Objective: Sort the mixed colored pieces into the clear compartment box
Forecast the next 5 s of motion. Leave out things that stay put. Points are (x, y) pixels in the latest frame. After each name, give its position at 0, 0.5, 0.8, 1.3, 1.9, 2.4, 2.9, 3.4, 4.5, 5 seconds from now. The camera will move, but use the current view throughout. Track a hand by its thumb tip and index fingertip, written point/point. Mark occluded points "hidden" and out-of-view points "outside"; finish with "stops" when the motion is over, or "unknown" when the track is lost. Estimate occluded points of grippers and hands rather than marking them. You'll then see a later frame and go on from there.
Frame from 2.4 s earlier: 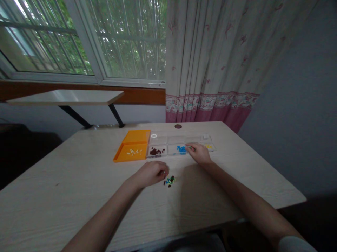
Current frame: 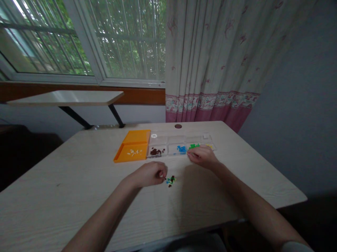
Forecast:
small yellow piece: (188, 152) (209, 144) hidden hidden hidden hidden hidden hidden hidden hidden
small brown piece: (165, 179) (165, 178) (169, 171) (173, 169) (166, 157) (163, 153) (153, 148) hidden hidden hidden
small brown piece: hidden hidden hidden hidden hidden (173, 177) (175, 169) (175, 164) (165, 154) (163, 153)
left hand: (159, 180)/(163, 179) (159, 179)/(162, 180) (163, 173)/(165, 173) (169, 170)/(172, 171) (166, 159)/(166, 158) (162, 156)/(163, 155) (151, 148)/(150, 149) (171, 165)/(172, 165) (162, 156)/(163, 154) (162, 156)/(163, 153)
right hand: (190, 153)/(189, 154) (212, 142)/(212, 143) (193, 152)/(191, 152) (177, 170)/(175, 170) (175, 174)/(175, 174) (175, 176)/(174, 175) (178, 169)/(177, 170) (176, 163)/(176, 166) (177, 184)/(176, 178) (178, 179)/(176, 178)

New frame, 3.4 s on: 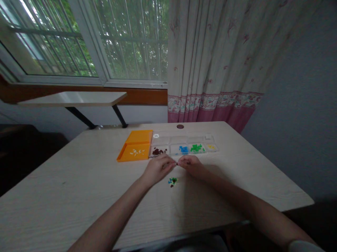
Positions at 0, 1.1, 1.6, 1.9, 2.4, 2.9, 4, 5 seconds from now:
small brown piece: (177, 164) (167, 154) (166, 153) (158, 147) hidden hidden hidden hidden
small white piece: hidden hidden hidden (177, 178) (179, 176) (177, 164) (166, 154) (134, 148)
left hand: (174, 165)/(175, 165) (165, 156)/(166, 154) (164, 156)/(165, 153) (157, 150)/(157, 148) (153, 149)/(153, 147) (174, 166)/(175, 164) (164, 157)/(166, 153) (135, 151)/(134, 150)
right hand: (179, 163)/(178, 166) (179, 184)/(178, 179) (180, 179)/(178, 178) (180, 179)/(179, 179) (182, 179)/(180, 179) (177, 163)/(178, 165) (178, 179)/(175, 178) (180, 179)/(178, 179)

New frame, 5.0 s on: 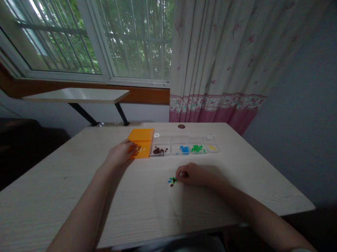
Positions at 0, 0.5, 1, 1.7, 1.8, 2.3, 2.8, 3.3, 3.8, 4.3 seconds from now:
small green piece: (176, 178) (177, 167) (175, 166) (186, 156) (185, 156) (192, 149) hidden hidden hidden hidden
small white piece: hidden hidden hidden hidden hidden hidden (170, 172) (177, 166) (177, 166) (168, 155)
left hand: (136, 149)/(135, 148) (171, 164)/(172, 165) (174, 168)/(175, 167) (169, 175)/(171, 178) (169, 176)/(172, 179) (169, 177)/(170, 180) (169, 173)/(171, 176) (176, 166)/(176, 167) (176, 166)/(176, 167) (166, 156)/(167, 156)
right hand: (180, 178)/(178, 179) (180, 168)/(178, 167) (179, 168)/(176, 165) (188, 157)/(186, 156) (188, 157)/(186, 157) (194, 151)/(192, 149) (198, 148)/(196, 146) (179, 167)/(176, 166) (179, 167)/(178, 166) (177, 182)/(177, 179)

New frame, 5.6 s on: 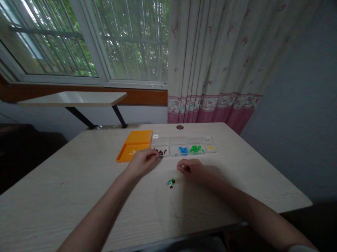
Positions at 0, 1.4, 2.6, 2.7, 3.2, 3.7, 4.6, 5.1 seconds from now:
small brown piece: (177, 168) (163, 153) hidden hidden hidden hidden hidden hidden
small brown piece: hidden (173, 181) (176, 168) (175, 168) (168, 156) (161, 150) hidden hidden
small green piece: hidden hidden hidden hidden hidden (173, 180) (176, 166) (175, 166)
left hand: (157, 156)/(158, 157) (161, 157)/(163, 155) (176, 170)/(174, 169) (174, 170)/(174, 169) (166, 159)/(168, 156) (161, 153)/(161, 152) (173, 168)/(176, 167) (173, 168)/(175, 167)
right hand: (179, 168)/(178, 168) (176, 183)/(174, 180) (177, 167)/(178, 170) (177, 168)/(177, 170) (178, 182)/(172, 177) (177, 181)/(174, 179) (178, 167)/(177, 167) (177, 169)/(176, 165)

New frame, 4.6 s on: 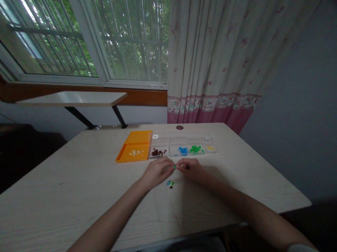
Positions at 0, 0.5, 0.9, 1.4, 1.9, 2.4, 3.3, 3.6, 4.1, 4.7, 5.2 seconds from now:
small green piece: (175, 167) (175, 166) (181, 158) (190, 152) (196, 146) hidden hidden hidden hidden hidden hidden
small white piece: hidden hidden hidden hidden (175, 171) (176, 167) (168, 155) (166, 155) (135, 146) hidden hidden
small green piece: hidden hidden hidden hidden (172, 182) (172, 182) (172, 182) (172, 183) (173, 180) (175, 168) (175, 169)
left hand: (172, 168)/(176, 167) (172, 168)/(174, 168) (172, 179)/(173, 177) (169, 183)/(172, 184) (175, 172)/(175, 173) (175, 167)/(174, 170) (167, 157)/(167, 156) (165, 156)/(165, 155) (136, 147)/(136, 147) (172, 170)/(173, 169) (172, 171)/(174, 169)
right hand: (178, 167)/(177, 168) (177, 169)/(175, 165) (183, 160)/(182, 158) (190, 153)/(189, 151) (197, 147)/(195, 145) (178, 169)/(176, 167) (176, 185)/(171, 182) (178, 184)/(171, 185) (178, 181)/(175, 180) (177, 169)/(177, 170) (176, 174)/(176, 169)

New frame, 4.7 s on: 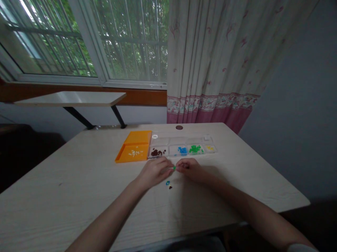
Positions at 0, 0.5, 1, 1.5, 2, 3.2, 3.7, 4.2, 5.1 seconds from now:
small green piece: (174, 168) (174, 169) (174, 171) (185, 156) (192, 148) hidden hidden hidden hidden
small blue piece: hidden hidden hidden (168, 182) (169, 174) (174, 169) (184, 158) (185, 156) hidden
small pale piece: hidden hidden hidden hidden hidden hidden hidden (171, 184) (175, 164)
left hand: (172, 170)/(173, 169) (171, 171)/(173, 169) (172, 173)/(173, 171) (163, 182)/(169, 183) (168, 176)/(170, 178) (174, 169)/(173, 171) (172, 189)/(172, 187) (173, 188)/(172, 187) (174, 163)/(173, 169)
right hand: (177, 169)/(177, 170) (175, 174)/(175, 169) (177, 172)/(175, 170) (188, 158)/(187, 155) (193, 150)/(192, 148) (177, 170)/(176, 170) (185, 158)/(184, 159) (187, 156)/(186, 157) (179, 163)/(178, 161)

